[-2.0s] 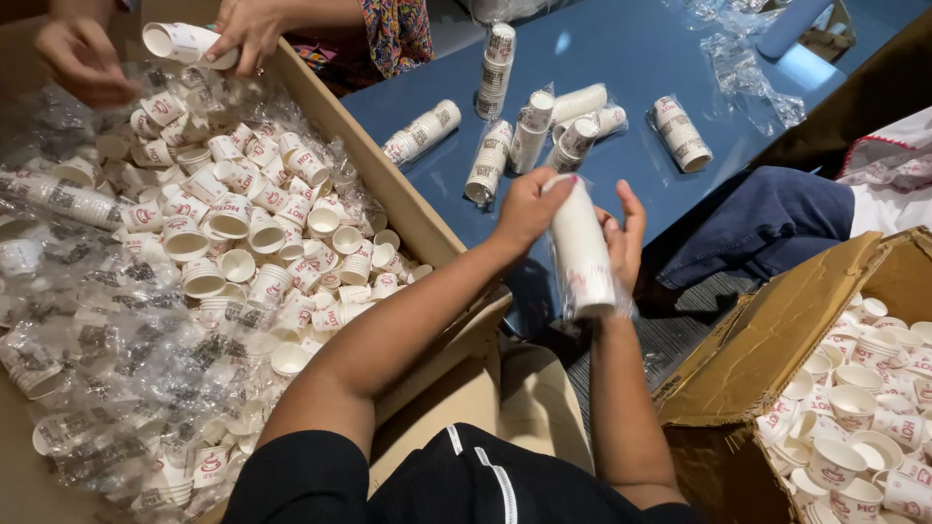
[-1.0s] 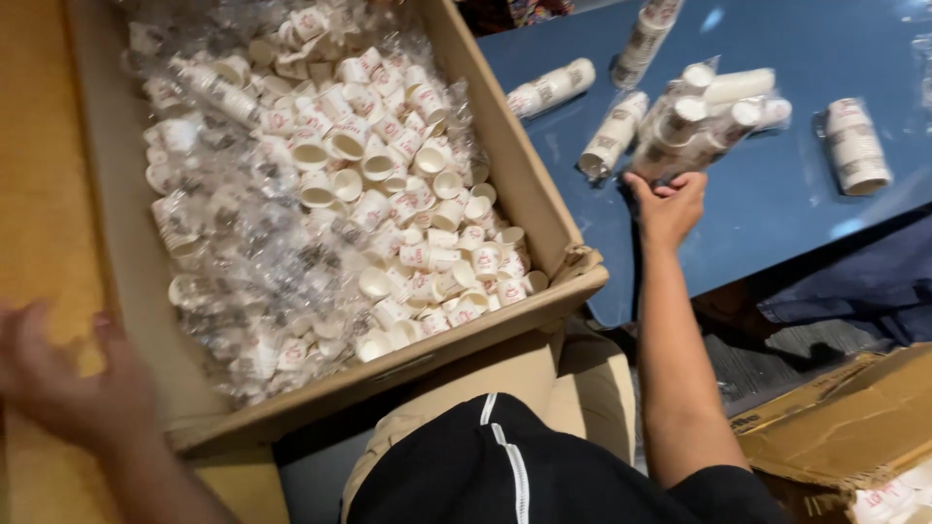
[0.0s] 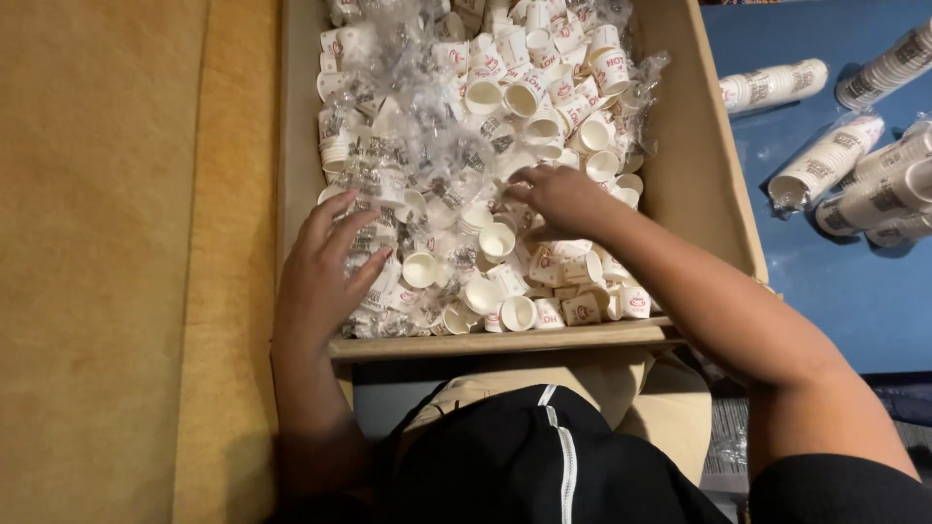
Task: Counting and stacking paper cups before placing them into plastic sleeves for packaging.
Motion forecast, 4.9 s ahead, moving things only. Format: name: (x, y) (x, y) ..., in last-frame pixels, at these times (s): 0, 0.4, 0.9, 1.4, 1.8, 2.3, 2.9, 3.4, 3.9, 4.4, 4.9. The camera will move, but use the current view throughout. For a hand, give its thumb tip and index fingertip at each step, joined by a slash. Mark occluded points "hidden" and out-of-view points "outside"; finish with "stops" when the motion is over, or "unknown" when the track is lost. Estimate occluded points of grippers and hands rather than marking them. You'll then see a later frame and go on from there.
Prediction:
left hand: (389, 255)/(372, 209) (471, 251)/(483, 186) (500, 175)/(503, 153) (518, 190)/(518, 173) (535, 199)/(540, 144) (545, 188)/(537, 131) (535, 210)/(549, 137) (542, 201)/(531, 169) (544, 200)/(532, 158) (546, 204)/(532, 126) (558, 202)/(522, 168)
right hand: (530, 246)/(505, 197) (504, 244)/(490, 233) (516, 265)/(509, 248) (591, 242)/(614, 214) (581, 167)/(597, 169) (558, 255)/(553, 238) (549, 180)/(533, 200) (584, 255)/(593, 209) (589, 222)/(592, 210) (582, 137)/(599, 117) (566, 204)/(561, 189)

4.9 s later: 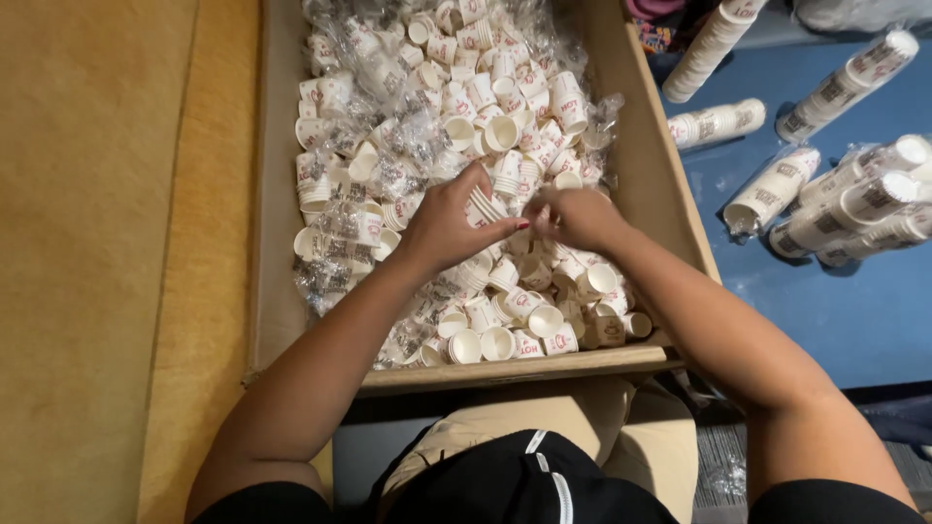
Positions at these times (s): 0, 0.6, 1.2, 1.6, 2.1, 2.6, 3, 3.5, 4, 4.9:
unwrapped stack of nested paper cups: (481, 207) (481, 205) (478, 198) (481, 204) (488, 208) (499, 212) (495, 215) (505, 219) (504, 221) (510, 230)
left hand: (520, 228)/(482, 196) (513, 236)/(501, 143) (513, 217)/(491, 181) (512, 226)/(493, 186) (516, 229)/(500, 187) (518, 242)/(518, 154) (522, 238)/(505, 199) (531, 246)/(524, 197) (528, 250)/(523, 197) (535, 261)/(522, 213)
right hand: (531, 226)/(526, 212) (503, 204)/(508, 203) (496, 286)/(485, 250) (508, 268)/(497, 254) (550, 202)/(546, 188) (502, 206)/(515, 177) (559, 283)/(534, 258) (537, 263)/(532, 240) (574, 208)/(567, 198) (537, 220)/(537, 199)

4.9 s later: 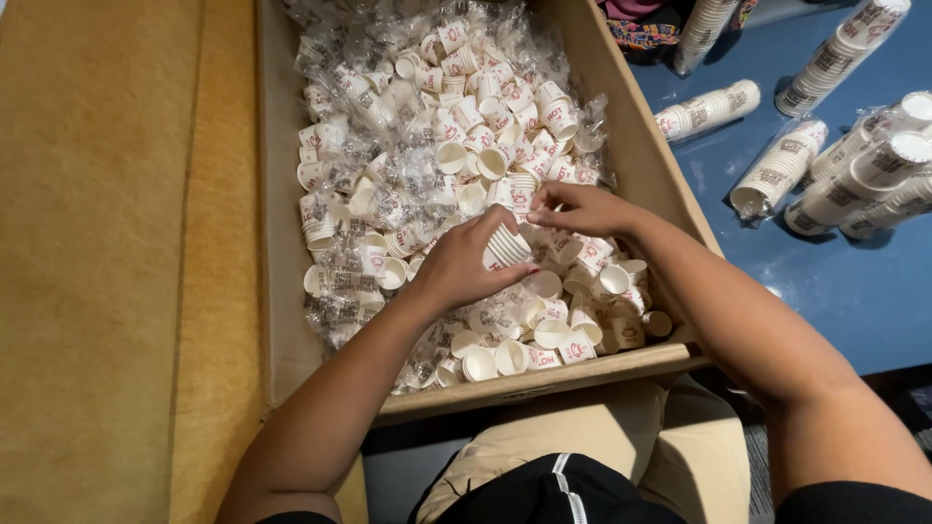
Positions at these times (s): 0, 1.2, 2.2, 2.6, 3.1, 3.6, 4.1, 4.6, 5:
unwrapped stack of nested paper cups: (504, 247) (503, 238) (501, 239) (499, 235) (500, 239) (506, 239) (496, 229) (506, 234) (505, 228)
left hand: (531, 274)/(514, 229) (525, 267)/(517, 181) (530, 254)/(510, 190) (523, 260)/(510, 184) (522, 266)/(518, 203) (527, 257)/(519, 214) (522, 243)/(502, 197) (533, 245)/(522, 209) (529, 250)/(514, 198)
right hand: (533, 234)/(532, 212) (511, 232)/(501, 213) (550, 204)/(541, 191) (523, 218)/(528, 189) (529, 209)/(514, 222) (570, 194)/(562, 186) (516, 225)/(495, 195) (573, 292)/(554, 279) (552, 227)/(541, 189)

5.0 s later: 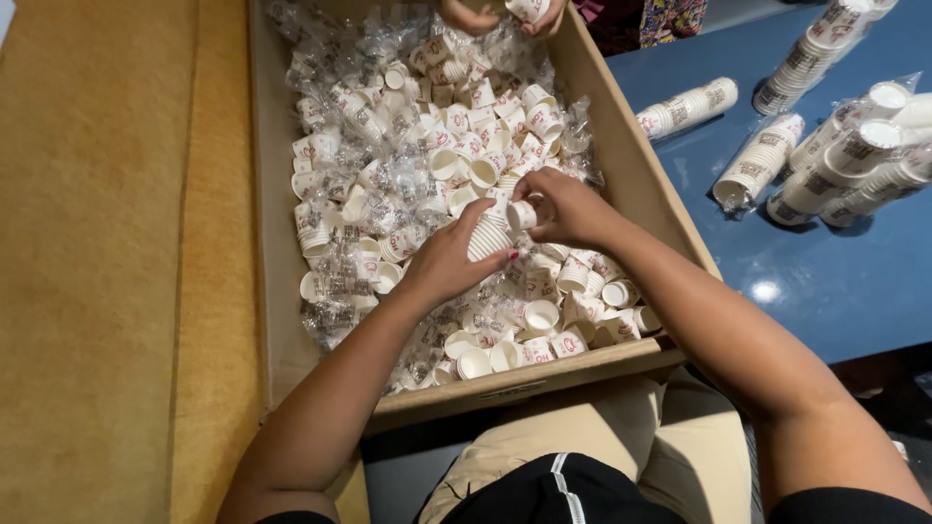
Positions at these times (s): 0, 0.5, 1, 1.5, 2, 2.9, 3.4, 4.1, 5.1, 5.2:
unwrapped stack of nested paper cups: (488, 236) (491, 240) (481, 225) (486, 235) (484, 239) (495, 245) (505, 251) (502, 247) stops
left hand: (511, 255)/(495, 206) (505, 262)/(467, 175) (507, 245)/(490, 203) (514, 250)/(497, 205) (510, 263)/(486, 185) (520, 272)/(507, 188) (527, 278)/(527, 220) (521, 270)/(522, 212) (521, 264)/(511, 201) (524, 262)/(514, 198)
right hand: (534, 232)/(520, 197) (532, 233)/(497, 187) (517, 191)/(522, 172) (548, 265)/(530, 254) (499, 224)/(491, 205) (555, 205)/(549, 197) (556, 262)/(566, 242) (597, 266)/(587, 237) (542, 202)/(548, 186) (553, 216)/(546, 192)

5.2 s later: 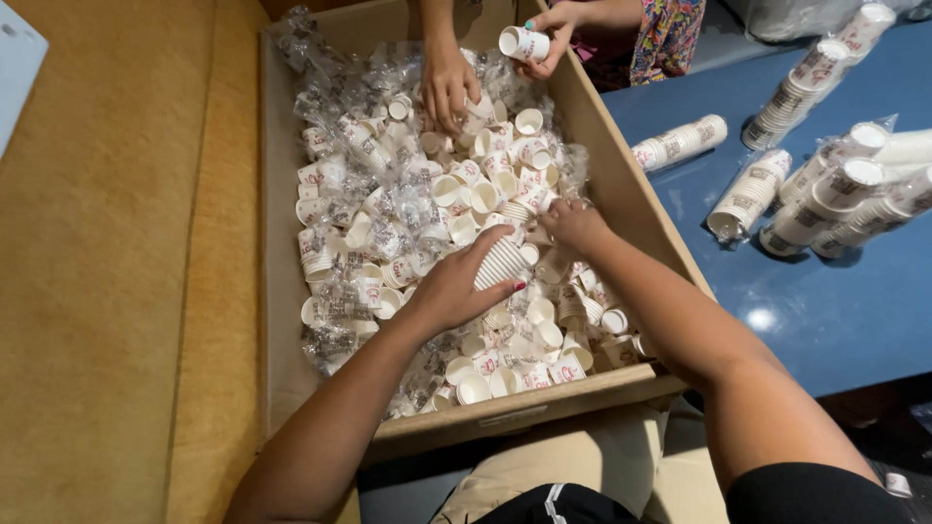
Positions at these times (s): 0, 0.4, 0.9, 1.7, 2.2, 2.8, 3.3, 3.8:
left hand: (517, 285)/(507, 223) (510, 292)/(506, 231) (512, 290)/(508, 232) (502, 281)/(493, 219) (512, 308)/(520, 228) (496, 301)/(514, 228) (502, 304)/(510, 250) (500, 287)/(503, 229)
right hand: (546, 240)/(540, 217) (566, 231)/(563, 225) (564, 224)/(564, 224) (534, 223)/(520, 222) (531, 252)/(507, 245) (509, 245)/(495, 245) (511, 305)/(499, 285) (537, 312)/(528, 300)

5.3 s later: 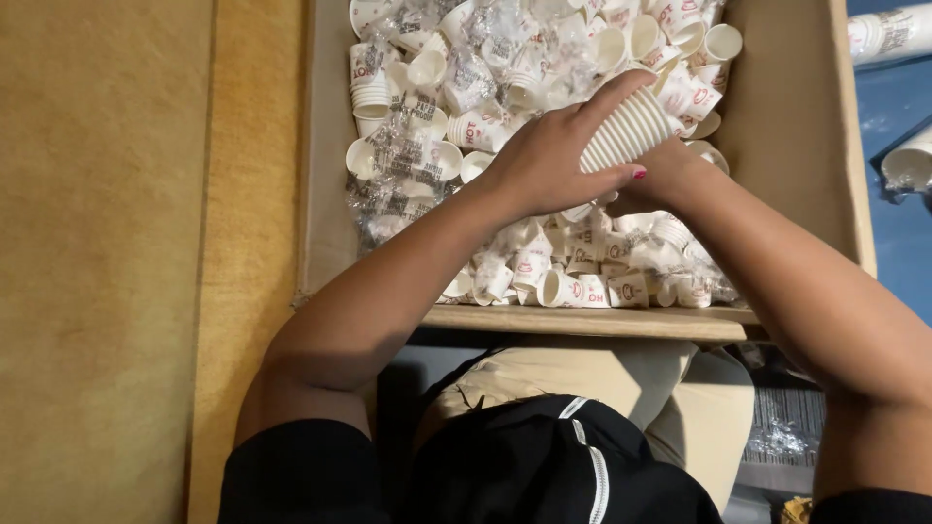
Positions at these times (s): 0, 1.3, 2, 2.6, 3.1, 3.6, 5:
unwrapped stack of nested paper cups: (622, 134) (627, 142) (674, 213) (633, 180) (665, 230) (657, 208) (643, 164)
left hand: (635, 176)/(649, 68) (647, 184)/(674, 60) (683, 251)/(729, 166) (649, 209)/(673, 99) (655, 274)/(713, 202) (652, 254)/(703, 167) (637, 201)/(661, 107)
right hand: (608, 202)/(585, 171) (686, 85)/(667, 114) (642, 187)/(651, 176) (681, 131)/(662, 155) (606, 166)/(596, 167) (624, 191)/(617, 165) (686, 126)/(683, 89)

